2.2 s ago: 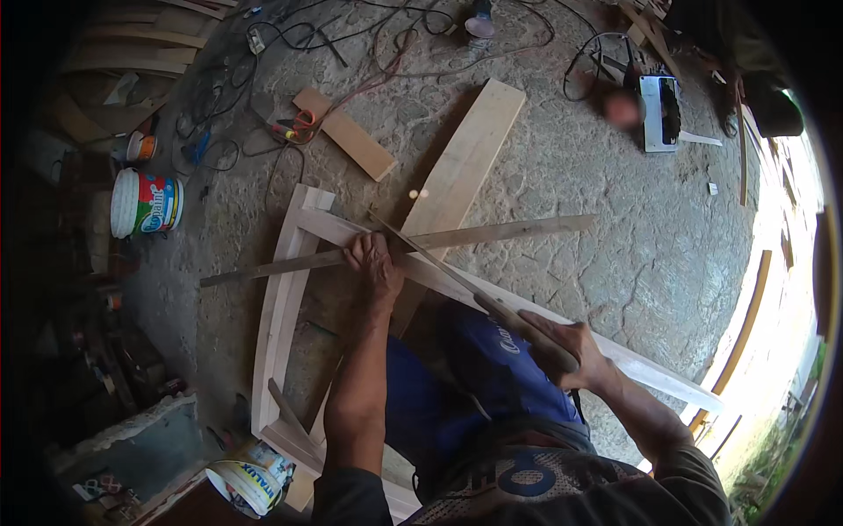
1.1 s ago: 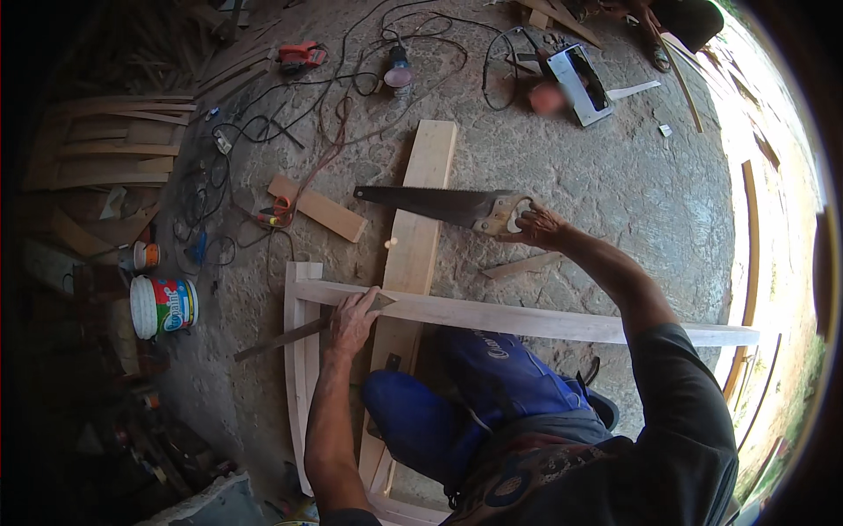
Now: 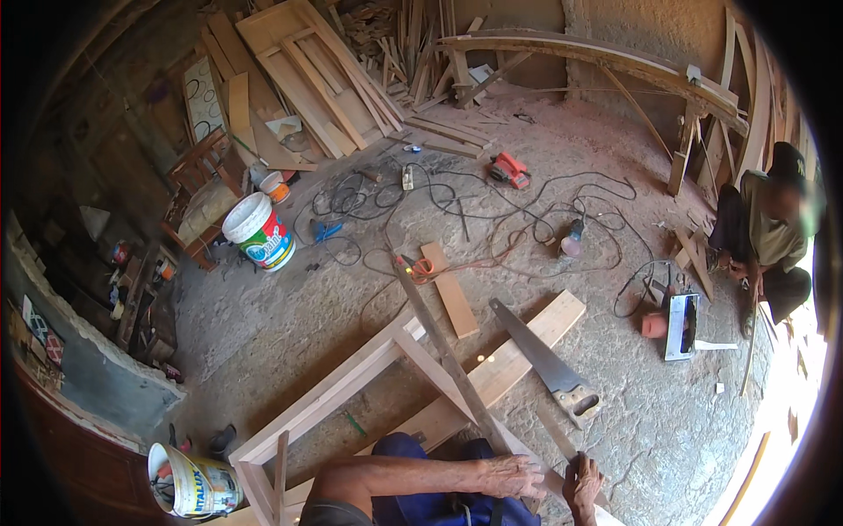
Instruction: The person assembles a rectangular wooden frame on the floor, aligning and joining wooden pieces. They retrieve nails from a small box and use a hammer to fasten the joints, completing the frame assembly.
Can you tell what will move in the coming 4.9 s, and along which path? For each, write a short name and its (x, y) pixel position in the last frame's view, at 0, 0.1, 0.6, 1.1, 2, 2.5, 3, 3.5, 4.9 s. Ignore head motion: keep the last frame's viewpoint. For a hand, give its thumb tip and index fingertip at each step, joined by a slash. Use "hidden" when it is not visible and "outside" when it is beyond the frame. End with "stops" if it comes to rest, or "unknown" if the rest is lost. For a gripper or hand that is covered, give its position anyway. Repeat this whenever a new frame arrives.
short thin wooden strip: (558, 438) (551, 443) (561, 435) (438, 399) (415, 397) (373, 404) (378, 395) (388, 394) (394, 394)
long thin wooden strip: (450, 362) (467, 349) hidden hidden hidden hidden hidden hidden hidden
left hand: (518, 497)/(541, 493) (527, 492)/(546, 492) (484, 178)/(480, 144) (412, 380)/(437, 358) (425, 450)/(420, 438) (330, 414)/(334, 415) (336, 404)/(342, 403) (348, 394)/(353, 394) (351, 393)/(359, 394)
right hand: (571, 468)/(581, 454) (567, 471)/(577, 457) (567, 468)/(577, 455) (474, 442)/(476, 417) (430, 418)/(431, 412) (414, 390)/(415, 392) (410, 392)/(408, 396) (424, 397)/(420, 400) (434, 397)/(432, 402)

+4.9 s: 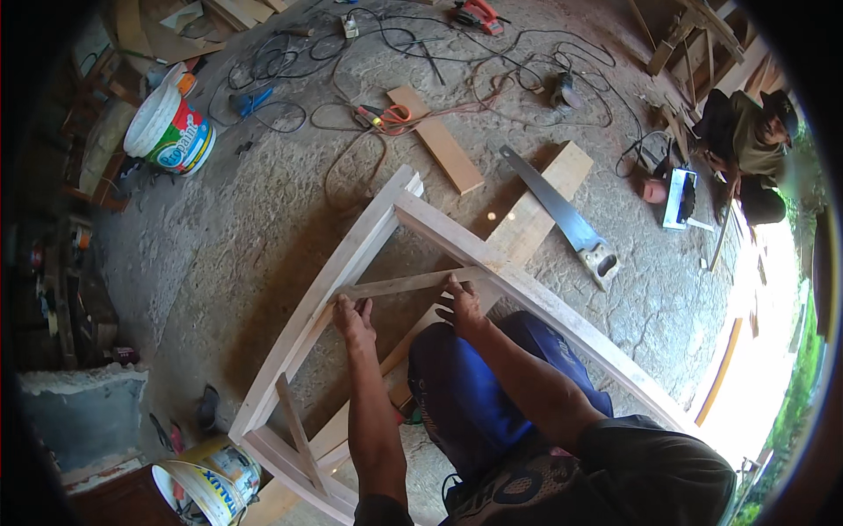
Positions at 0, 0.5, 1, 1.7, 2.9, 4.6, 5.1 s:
left hand: (339, 293)/(347, 291) (333, 299)/(339, 296) (331, 300)/(333, 300) (340, 296)/(338, 296) (380, 285)/(382, 281) (436, 301)/(438, 283) (434, 331)/(414, 299)
right hand: (452, 274)/(447, 280) (445, 277)/(440, 285) (441, 300)/(447, 299) (482, 281)/(492, 241) (477, 280)/(490, 241) (487, 270)/(492, 242) (490, 328)/(486, 294)

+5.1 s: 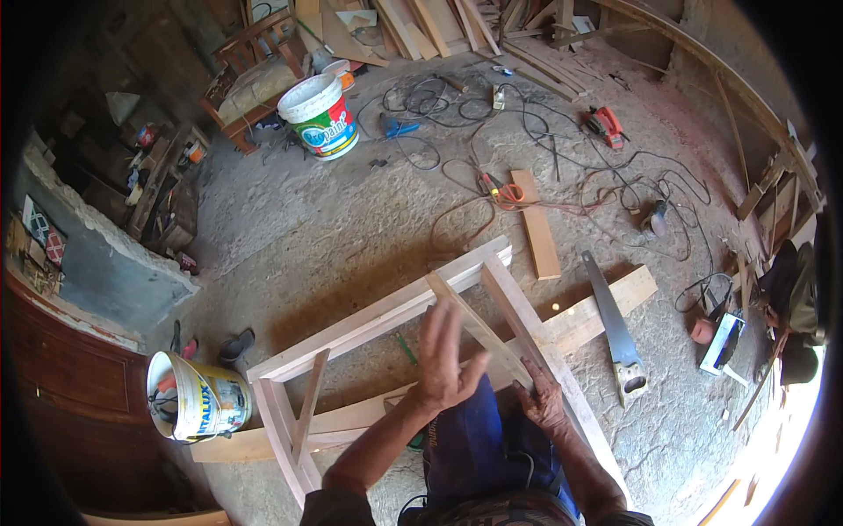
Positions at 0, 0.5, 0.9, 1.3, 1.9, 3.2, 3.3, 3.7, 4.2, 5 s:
short thin wooden strip: (479, 330) (515, 357) (528, 357) (533, 331) (465, 338) (465, 328) (468, 326) (472, 327) (458, 327) (467, 326)
left hand: (476, 348)/(474, 317) (463, 320)/(473, 314) (485, 306)/(495, 316) (507, 332)/(508, 350) (432, 317)/(435, 319) (408, 316)/(405, 319) (410, 315)/(406, 318) (417, 314)/(414, 317) stops
right hand: (514, 387)/(523, 358) (523, 403)/(544, 377) (519, 409)/(544, 380) (521, 409)/(536, 382) (516, 379)/(522, 356) (519, 359)/(542, 331) (519, 358)/(541, 330) (525, 354)/(541, 332) stops

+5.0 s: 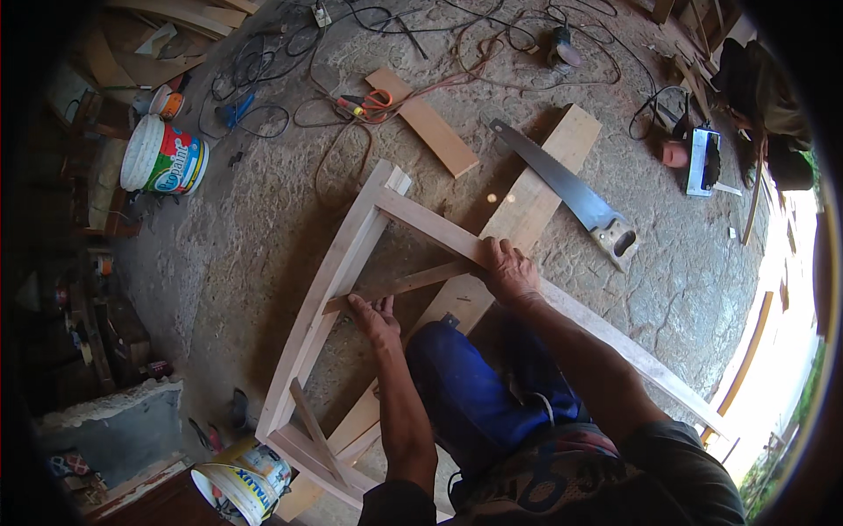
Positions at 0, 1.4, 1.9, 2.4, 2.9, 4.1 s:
short thin wooden strip: (398, 285) (416, 281) stops
left hand: (348, 295)/(352, 289) (336, 282)/(312, 282) (336, 264)/(318, 261) stops

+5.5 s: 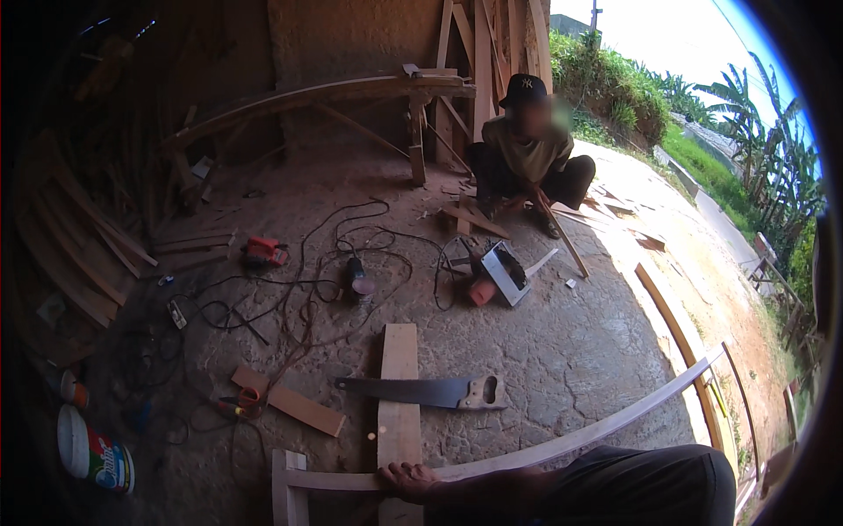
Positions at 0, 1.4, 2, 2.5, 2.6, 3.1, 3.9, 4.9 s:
right hand: (391, 490)/(383, 473) (403, 493)/(395, 475) (399, 491)/(389, 469) (534, 493)/(509, 468) (585, 483)/(569, 459) (535, 511)/(525, 494) (170, 493)/(177, 483) unknown

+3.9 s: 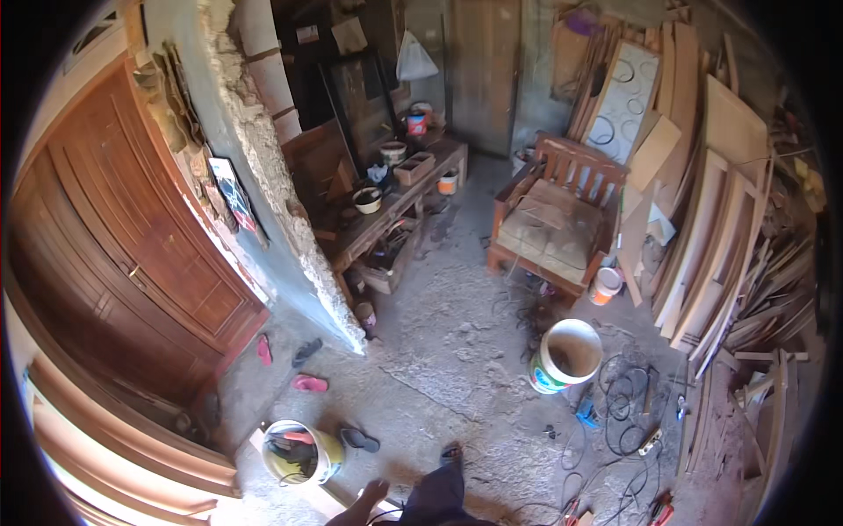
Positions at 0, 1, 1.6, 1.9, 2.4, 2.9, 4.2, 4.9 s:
left hand: (396, 473)/(396, 468) (389, 348)/(391, 355) (385, 257)/(387, 265) (385, 250)/(387, 259) (480, 229)/(485, 237) (490, 208)/(495, 218) (481, 189)/(485, 198) (485, 186)/(489, 195)
right hand: (538, 523)/(542, 520) (503, 265)/(506, 268) (466, 216)/(469, 219) (456, 188)/(458, 190) (428, 188)/(430, 189) (432, 195)/(432, 197) (442, 187)/(442, 189) (440, 190)/(440, 190)

